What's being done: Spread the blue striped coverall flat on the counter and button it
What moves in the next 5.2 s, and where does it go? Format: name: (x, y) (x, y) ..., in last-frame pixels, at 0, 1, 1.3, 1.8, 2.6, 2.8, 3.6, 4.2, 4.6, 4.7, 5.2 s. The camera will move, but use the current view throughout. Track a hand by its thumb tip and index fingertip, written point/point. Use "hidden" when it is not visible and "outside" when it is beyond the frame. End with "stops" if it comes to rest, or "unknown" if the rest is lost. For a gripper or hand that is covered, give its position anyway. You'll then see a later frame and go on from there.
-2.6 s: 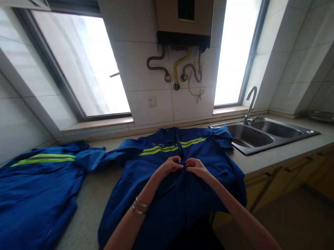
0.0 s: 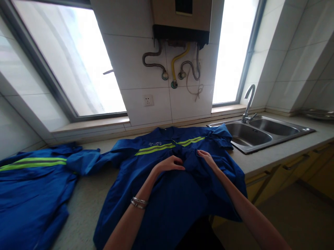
left hand: (184, 170)/(183, 168) (183, 166)/(181, 162) (184, 167)/(176, 170) (184, 167)/(180, 168) (180, 162)/(176, 167) (180, 164)/(179, 166) (185, 164)/(180, 168) (174, 151)/(177, 156) (175, 156)/(173, 161) (175, 156)/(173, 160) (168, 148)/(170, 152)
right hand: (195, 150)/(194, 152) (186, 166)/(184, 167) (186, 163)/(183, 160) (190, 164)/(183, 161) (210, 165)/(200, 157) (209, 163)/(200, 156) (183, 167)/(183, 160) (208, 196)/(204, 195) (178, 138)/(178, 138) (176, 137)/(176, 135) (173, 138)/(172, 137)

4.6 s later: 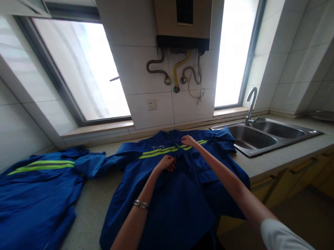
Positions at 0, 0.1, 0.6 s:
left hand: (178, 159)/(176, 164) (178, 160)/(176, 164) (172, 151)/(173, 155)

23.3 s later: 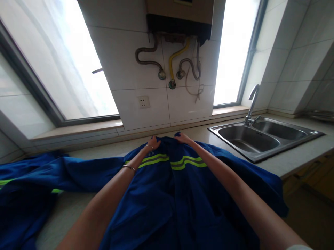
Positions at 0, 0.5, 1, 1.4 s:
blue coverall with yellow stripes: (175, 193) (175, 193) (173, 187) (172, 183)
left hand: (160, 140)/(156, 137) (167, 154)/(162, 147) unknown

